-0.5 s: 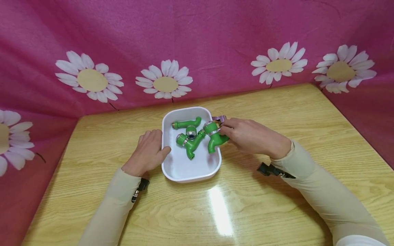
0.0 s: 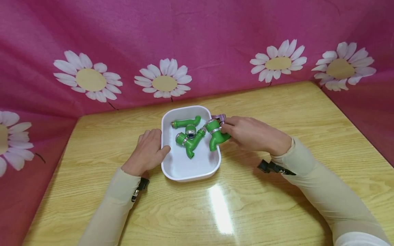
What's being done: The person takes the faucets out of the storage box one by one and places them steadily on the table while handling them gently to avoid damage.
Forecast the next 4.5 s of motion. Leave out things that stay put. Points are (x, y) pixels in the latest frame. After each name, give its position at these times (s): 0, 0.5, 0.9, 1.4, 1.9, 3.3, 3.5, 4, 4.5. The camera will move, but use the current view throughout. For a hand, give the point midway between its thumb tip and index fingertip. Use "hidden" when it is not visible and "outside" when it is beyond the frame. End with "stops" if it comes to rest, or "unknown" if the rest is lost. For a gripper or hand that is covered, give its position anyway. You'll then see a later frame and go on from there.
green plastic faucet: (217, 136) (220, 133) (223, 130) (225, 130) (226, 132) (225, 138) stops
right hand: (228, 135) (233, 134) (236, 133) (237, 132) (239, 134) (237, 142) (237, 142) (238, 144) (238, 145)

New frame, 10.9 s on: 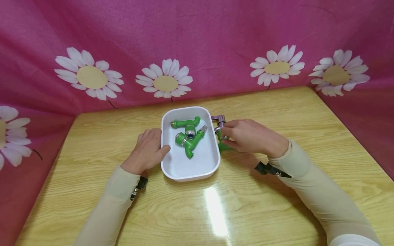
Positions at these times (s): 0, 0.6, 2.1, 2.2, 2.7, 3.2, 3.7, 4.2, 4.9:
right hand: (225, 142) (214, 148) (198, 149) (198, 149) (199, 150) (199, 152) stops

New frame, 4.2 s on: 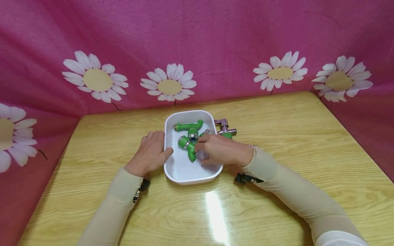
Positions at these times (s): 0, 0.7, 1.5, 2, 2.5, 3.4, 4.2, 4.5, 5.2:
right hand: (201, 157) (201, 158) (202, 159) (201, 157) (199, 149) stops

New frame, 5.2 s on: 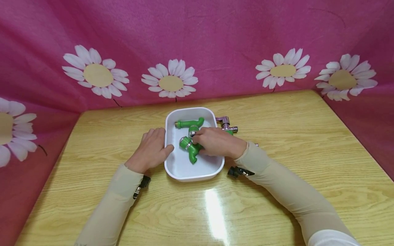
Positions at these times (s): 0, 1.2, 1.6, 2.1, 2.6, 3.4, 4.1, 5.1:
green plastic faucet: (192, 150) (191, 153) (191, 154) (190, 153) (188, 151) (188, 151) (188, 147) (189, 142)

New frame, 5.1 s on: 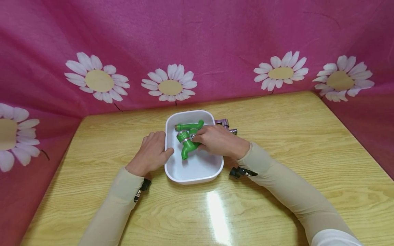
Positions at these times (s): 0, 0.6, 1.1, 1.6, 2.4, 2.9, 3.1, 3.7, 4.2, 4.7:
green plastic faucet: (188, 145) (188, 146) (186, 151) (190, 150) (191, 152) (191, 151) (192, 151) (194, 148) (195, 145) (197, 143)
right hand: (197, 146) (197, 147) (196, 150) (200, 149) (201, 151) (201, 150) (202, 149) (203, 148) (205, 145) (207, 144)

